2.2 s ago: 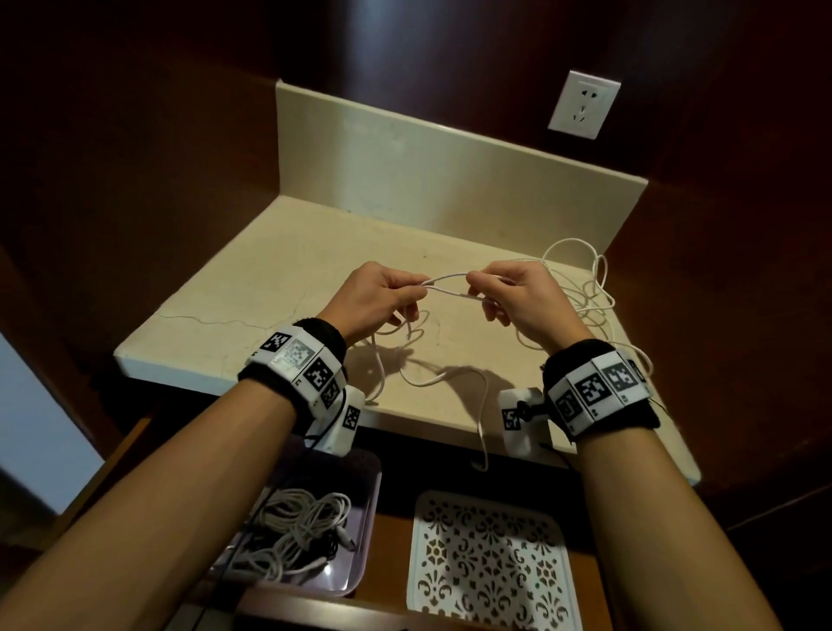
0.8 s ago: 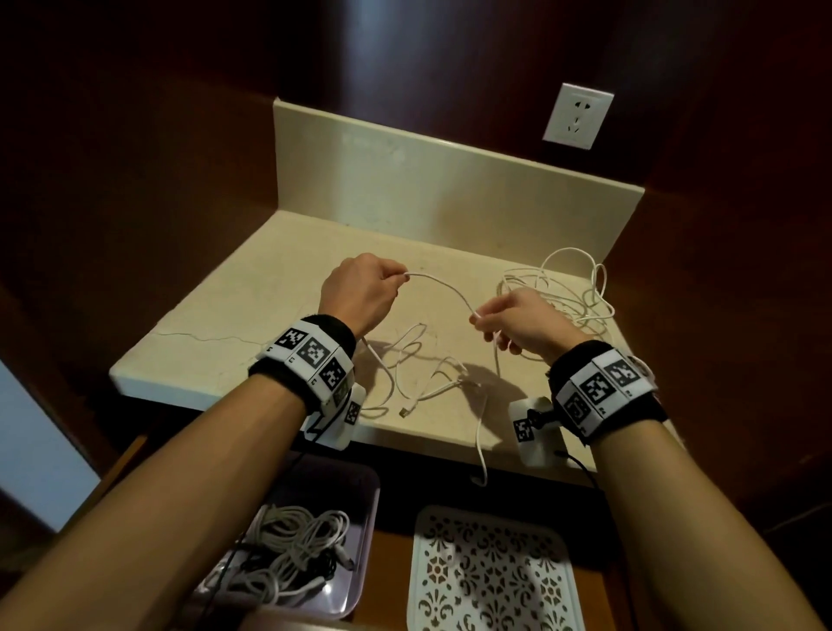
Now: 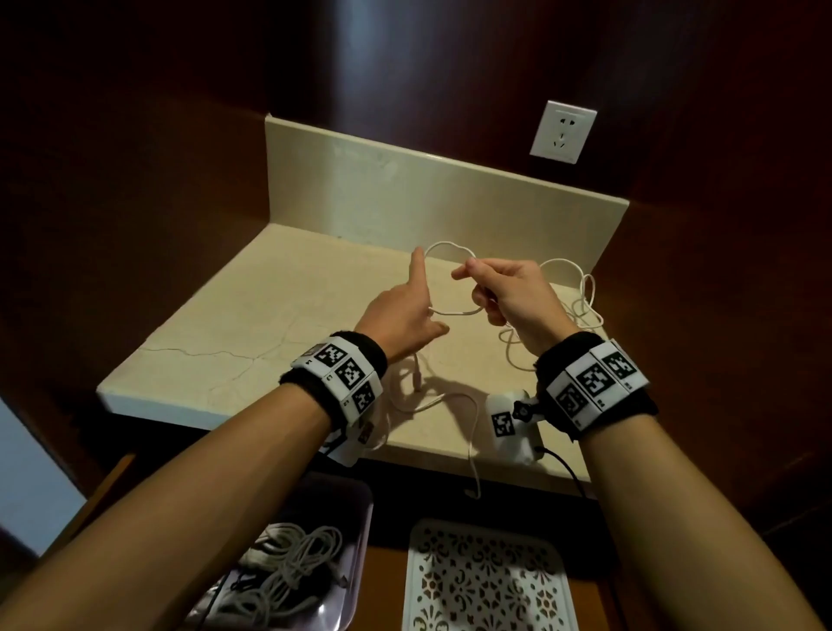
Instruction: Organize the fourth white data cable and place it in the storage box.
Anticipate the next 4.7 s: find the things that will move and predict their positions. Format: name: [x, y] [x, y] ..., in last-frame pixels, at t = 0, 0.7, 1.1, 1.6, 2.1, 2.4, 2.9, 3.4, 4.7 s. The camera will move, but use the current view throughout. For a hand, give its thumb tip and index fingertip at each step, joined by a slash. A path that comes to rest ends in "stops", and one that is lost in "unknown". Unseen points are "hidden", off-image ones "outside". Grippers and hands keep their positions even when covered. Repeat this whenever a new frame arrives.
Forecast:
white data cable: [450, 312] [450, 289] [451, 298] [440, 295] [429, 276] [429, 284] stops
left hand: [448, 328]/[420, 247] [435, 297]/[445, 305] [443, 298]/[449, 316] [415, 299]/[420, 324] [403, 293]/[409, 303] [403, 279]/[411, 287] [398, 274]/[410, 276] [394, 288]/[404, 298] [428, 305]/[434, 302]
right hand: [469, 259]/[454, 278] [492, 265]/[480, 272] [442, 331]/[446, 265] [460, 297]/[456, 311] [445, 291]/[432, 309] [416, 326]/[400, 331] [402, 338]/[385, 350] [419, 312]/[457, 341] [442, 283]/[456, 308]

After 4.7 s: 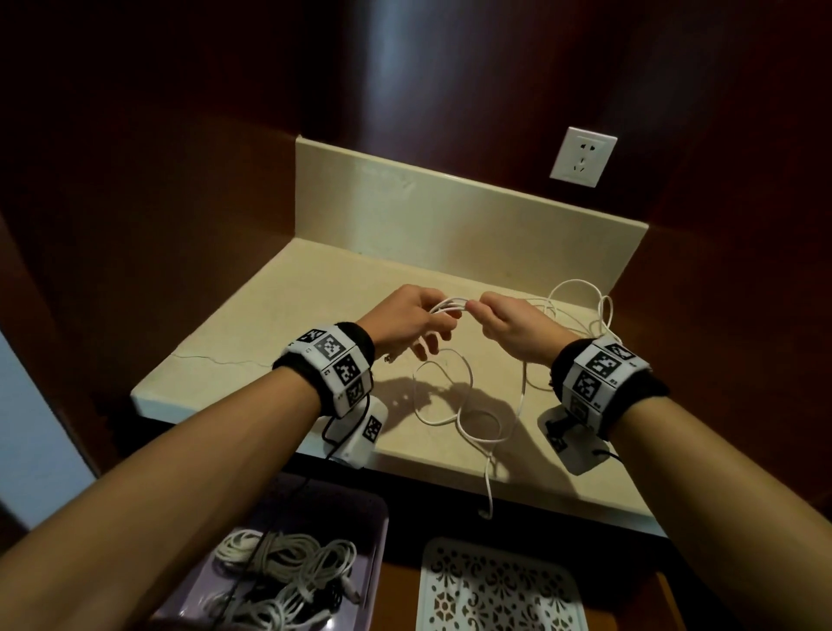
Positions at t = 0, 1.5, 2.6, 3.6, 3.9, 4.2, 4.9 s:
white data cable: [451, 304] [472, 313] [448, 322] [414, 312] [419, 317] [424, 321] [451, 318]
left hand: [451, 322]/[456, 320] [479, 375]/[450, 335] [445, 326]/[430, 335] [419, 316]/[397, 328] [408, 342]/[403, 312] [416, 323]/[396, 321] [432, 310]/[408, 329]
right hand: [465, 301]/[478, 326] [493, 326]/[486, 330] [461, 334]/[461, 345] [427, 342]/[416, 345] [436, 329]/[438, 345] [433, 328]/[449, 337] [449, 323]/[475, 339]

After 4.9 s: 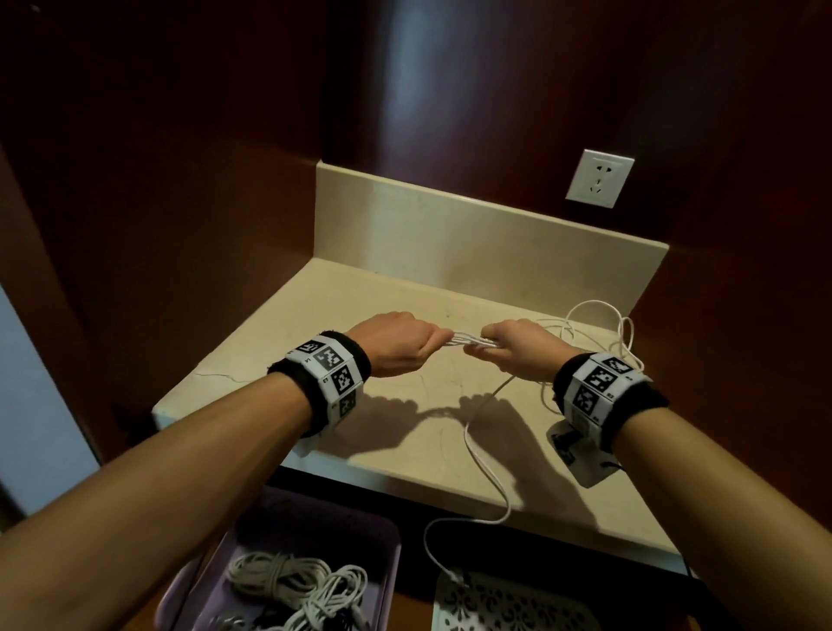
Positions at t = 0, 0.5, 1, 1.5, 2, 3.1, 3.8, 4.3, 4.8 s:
white data cable: [465, 340] [467, 334] [471, 331] [459, 341] [441, 326] [446, 319] [452, 333] [445, 328] [432, 330]
left hand: [446, 331]/[422, 351] [458, 374]/[416, 352] [435, 350]/[429, 358] [429, 352]/[440, 368] [405, 345]/[420, 349] [437, 318]/[428, 344] [436, 339]/[419, 345] [464, 404]/[432, 332] [425, 372]/[432, 357]
right hand: [464, 344]/[489, 360] [493, 344]/[489, 357] [499, 342]/[491, 348] [484, 351]/[469, 361] [446, 332]/[466, 365] [451, 347]/[432, 362] [450, 349]/[458, 362] [449, 346]/[449, 355] [430, 350]/[432, 359]

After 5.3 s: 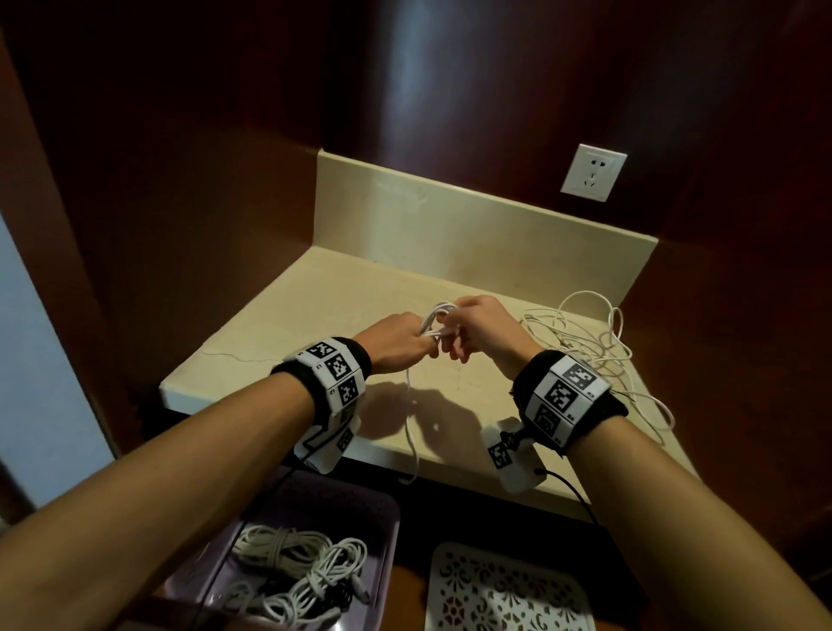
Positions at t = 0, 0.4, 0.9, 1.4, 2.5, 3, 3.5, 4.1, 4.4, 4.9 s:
white data cable: [435, 320] [441, 339] [446, 338] [456, 331] [422, 287] [416, 297] [400, 309] [415, 330] [440, 349] [459, 377]
left hand: [434, 340]/[433, 359] [433, 340]/[418, 352] [462, 357]/[422, 356] [463, 339]/[438, 350] [424, 294]/[417, 318] [411, 305]/[397, 319] [393, 316]/[374, 328] [408, 336]/[383, 355] [434, 353]/[407, 374] [463, 378]/[425, 393]
right hand: [448, 319]/[440, 331] [444, 304]/[456, 354] [456, 319]/[466, 340] [468, 310]/[478, 335] [413, 352]/[400, 349] [423, 333]/[418, 341] [408, 352]/[403, 362] [427, 366]/[424, 371] [454, 370]/[456, 375] [462, 379]/[454, 360]

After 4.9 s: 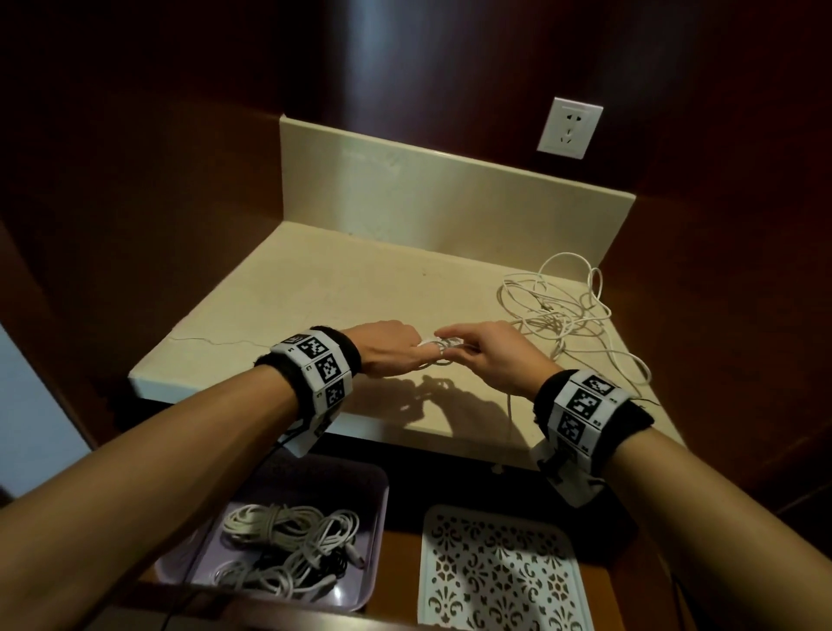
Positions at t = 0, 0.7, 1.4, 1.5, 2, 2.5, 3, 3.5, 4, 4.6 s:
white data cable: [438, 346] [432, 363] [423, 386] [419, 389] [414, 327] [416, 353] [416, 337] [410, 308] [417, 338] [415, 298]
left hand: [442, 347]/[405, 364] [426, 378]/[432, 337] [409, 389]/[388, 389] [406, 396]/[383, 393] [417, 339]/[404, 362] [405, 362]/[397, 360] [408, 343]/[393, 357] [412, 311]/[402, 317] [414, 343]/[409, 342] [408, 290]/[399, 315]
right hand: [442, 348]/[433, 329] [436, 354]/[442, 363] [444, 370]/[440, 386] [434, 372]/[428, 383] [415, 364]/[401, 362] [421, 341]/[424, 343] [439, 326]/[424, 323] [418, 347]/[404, 344] [426, 321]/[429, 325] [427, 321]/[414, 326]

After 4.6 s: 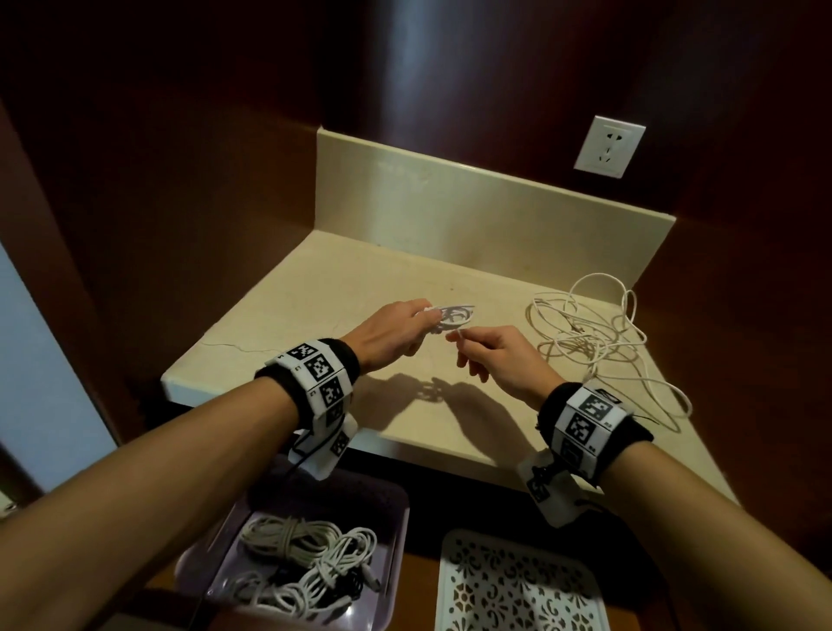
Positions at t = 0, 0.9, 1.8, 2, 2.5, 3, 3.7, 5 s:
white data cable: [447, 316] [441, 321] [450, 306] [454, 306] [457, 311] [456, 305] [456, 306] [437, 330]
left hand: [441, 307]/[431, 333] [439, 320]/[434, 319] [443, 302]/[449, 314] [442, 301]/[450, 316] [444, 305]/[454, 321] [450, 302]/[454, 313] [446, 308]/[451, 317] [439, 341]/[430, 341]
right hand: [458, 340]/[445, 344] [460, 319]/[456, 322] [451, 324]/[449, 330] [452, 325]/[451, 333] [460, 327]/[458, 334] [464, 324]/[455, 319] [464, 322]/[458, 313] [476, 304]/[468, 307]

